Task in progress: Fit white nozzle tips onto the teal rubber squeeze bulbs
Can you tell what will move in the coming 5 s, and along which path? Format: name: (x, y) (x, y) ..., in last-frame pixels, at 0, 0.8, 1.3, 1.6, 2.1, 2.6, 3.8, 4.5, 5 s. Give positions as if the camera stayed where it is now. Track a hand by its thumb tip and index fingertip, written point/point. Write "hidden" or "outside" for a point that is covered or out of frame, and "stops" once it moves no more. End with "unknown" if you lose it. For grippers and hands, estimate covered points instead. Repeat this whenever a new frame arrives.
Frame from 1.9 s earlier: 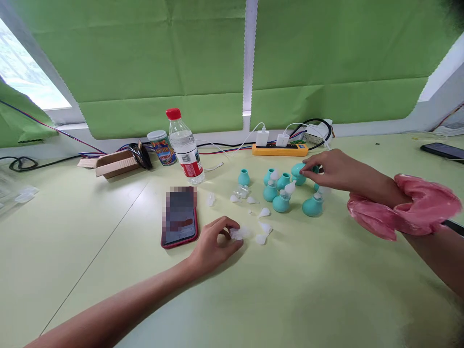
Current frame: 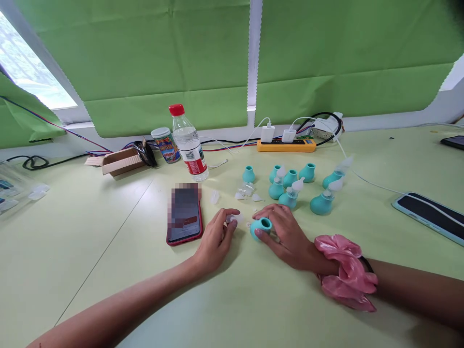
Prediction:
teal rubber squeeze bulb: (260, 228) (268, 230) (268, 235) (268, 239) (271, 245) (271, 254) (289, 282) (301, 236) (302, 243)
clear plastic nozzle connector: (233, 219) (243, 228) (248, 236) (252, 238) (255, 245) (258, 256) (270, 286) (283, 228) (283, 229)
white nozzle tip: (267, 238) (267, 238) (267, 238) (267, 238) (267, 238) (267, 238) (274, 219) stops
left hand: (235, 221)/(239, 216) (244, 236)/(249, 223) (249, 245)/(255, 232) (249, 250)/(255, 246) (250, 261)/(256, 256) (256, 269)/(257, 272) (278, 244)/(284, 236) (279, 224)/(272, 219) (278, 222)/(264, 223)
right hand: (258, 233)/(256, 224) (256, 233)/(255, 226) (259, 233)/(257, 231) (261, 236)/(258, 236) (263, 249)/(262, 247) (271, 270)/(266, 267) (275, 289)/(277, 285) (284, 239)/(293, 245) (283, 239)/(293, 249)

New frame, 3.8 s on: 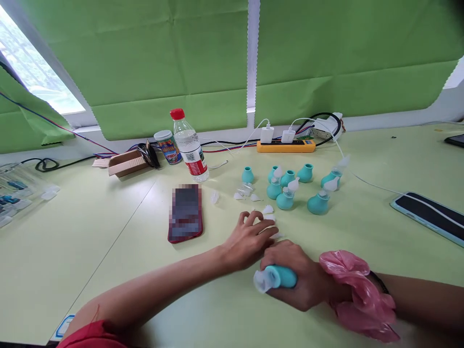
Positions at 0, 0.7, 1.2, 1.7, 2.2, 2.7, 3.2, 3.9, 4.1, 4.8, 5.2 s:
teal rubber squeeze bulb: (281, 277) (294, 235) (294, 242) (299, 248) (293, 223) (296, 217) (299, 214) stops
clear plastic nozzle connector: (263, 280) (277, 227) (277, 228) (279, 232) (292, 204) (298, 204) (304, 205) stops
white nozzle tip: (270, 218) (268, 218) (269, 220) (270, 224) (292, 194) (310, 204) (309, 198) stops
clear plastic nozzle connector: (245, 191) (245, 191) (245, 191) (245, 191) (245, 191) (245, 191) (245, 191) (245, 191) (245, 191) (246, 192) (249, 207)
small translucent valve piece: hidden hidden hidden hidden (254, 221) (251, 218) (252, 218) (243, 218) (260, 224) (261, 229) (264, 228)
left hand: (273, 242)/(279, 234) (272, 222)/(267, 217) (271, 220)/(258, 221) (274, 226)/(261, 223) (262, 213)/(266, 208) (254, 223)/(255, 219) (254, 224)/(255, 218) (248, 223)/(248, 226) (259, 225)/(258, 229) (247, 198)/(248, 188) (254, 214)/(250, 206)
right hand: (267, 283)/(269, 280) (278, 237)/(287, 243) (277, 237)/(287, 247) (280, 237)/(289, 251) (286, 211)/(283, 212) (294, 204)/(292, 200) unknown

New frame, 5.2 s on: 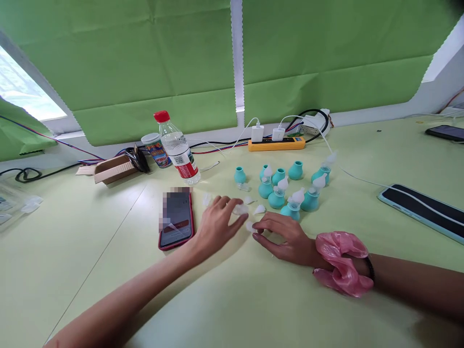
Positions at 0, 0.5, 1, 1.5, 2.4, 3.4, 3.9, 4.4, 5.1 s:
clear plastic nozzle connector: (241, 209) (247, 242) (244, 240) stops
small translucent valve piece: (254, 230) (252, 239) (250, 238) (248, 237) (247, 239) (248, 240) (248, 238) (248, 238) hidden
left hand: (245, 216)/(242, 207) (256, 249)/(250, 240) (252, 246)/(247, 247) (252, 245)/(244, 249) (251, 246)/(250, 245) (252, 246)/(248, 246) (253, 246)/(251, 240) (253, 245)/(250, 244) (252, 244)/(250, 238)
right hand: (257, 235)/(254, 234) (253, 239)/(249, 236) (253, 241)/(246, 238) (253, 244)/(243, 237) (257, 247)/(247, 245) (257, 245)/(246, 242) (257, 245)/(247, 244) (257, 246)/(249, 247) (275, 228)/(269, 231)

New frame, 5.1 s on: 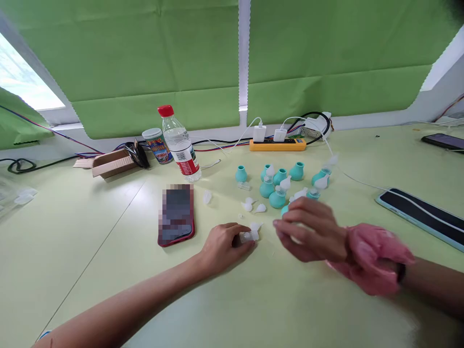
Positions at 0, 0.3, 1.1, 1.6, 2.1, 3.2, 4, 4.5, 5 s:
teal rubber squeeze bulb: (297, 172) (297, 172) (296, 167) (270, 267) (271, 247) (272, 256) (272, 260) (273, 260) (271, 254)
clear plastic nozzle connector: (248, 236) (248, 236) (243, 224) (240, 220) (251, 238) (253, 244) (249, 250) (255, 238) (254, 234)
white nozzle tip: (255, 226) (255, 226) (255, 226) (255, 226) (255, 226) (255, 226) (255, 226) (248, 222) (241, 218)
left hand: (253, 242)/(251, 236) (246, 243)/(249, 235) (244, 230)/(244, 218) (242, 225)/(242, 216) (256, 243)/(253, 243) (226, 206)/(231, 190) (255, 237)/(263, 220) (252, 240)/(255, 238) (246, 223)/(243, 213)
right hand: (279, 226)/(274, 228) (309, 153)/(306, 151) (307, 175)/(305, 162) (262, 276)/(255, 262) (264, 247)/(264, 247) (254, 268)/(263, 270) (254, 276)/(261, 274) (258, 251)/(261, 263) (253, 252)/(266, 261)

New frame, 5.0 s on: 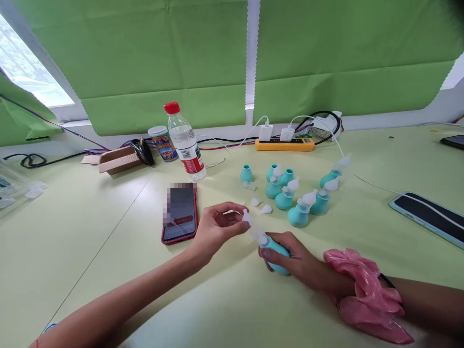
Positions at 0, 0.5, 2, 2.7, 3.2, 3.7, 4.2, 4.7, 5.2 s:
teal rubber squeeze bulb: (277, 257) (279, 256) (279, 259) (219, 183) stops
clear plastic nozzle connector: (259, 236) (262, 236) (267, 240) (233, 195) (217, 174) stops
white nozzle tip: (247, 219) (253, 225) (258, 227) (228, 185) (216, 168) stops
clear plastic nozzle connector: (249, 187) (249, 187) (249, 187) (249, 187) (249, 187) (250, 186) (249, 186) (260, 242) (256, 234)
left hand: (253, 224)/(249, 214) (254, 223)/(251, 220) (264, 235)/(258, 222) (219, 167)/(218, 154) (248, 217)/(243, 215) (248, 187)/(250, 190) (243, 187)/(250, 184) (255, 241)/(268, 235) (252, 229)/(253, 229)
right hand: (258, 255)/(272, 265) (260, 249)/(269, 258) (264, 253)/(264, 253) (256, 255)/(259, 261) (259, 257)/(261, 262) (260, 258)/(261, 263) (259, 260)/(261, 265) (257, 243)/(255, 229) (257, 239)/(256, 235)

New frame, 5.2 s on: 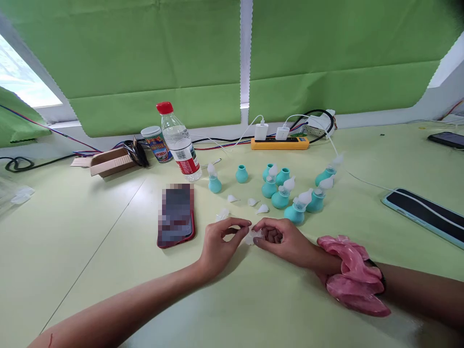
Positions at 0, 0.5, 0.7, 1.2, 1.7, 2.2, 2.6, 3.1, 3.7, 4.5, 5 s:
clear plastic nozzle connector: (253, 236) (256, 228) (256, 229) (258, 231) (258, 232) (259, 233) (259, 247) (259, 258) (255, 253) (249, 245) (254, 237)
left hand: (249, 230)/(250, 230) (251, 230)/(254, 224) (252, 231)/(255, 223) (252, 231)/(258, 228) (253, 234)/(258, 230) (253, 239)/(262, 234) (260, 244)/(256, 247) (267, 264)/(262, 269) (263, 259)/(261, 259) (262, 247)/(254, 253) (260, 243)/(260, 245)
right hand: (254, 240)/(254, 236) (255, 235)/(252, 226) (255, 235)/(251, 226) (255, 238)/(252, 230) (256, 237)/(252, 230) (257, 238)/(253, 231) (261, 253)/(254, 244) (262, 267)/(256, 256) (262, 261)/(255, 249) (260, 249)/(247, 240) (261, 244)/(253, 235)

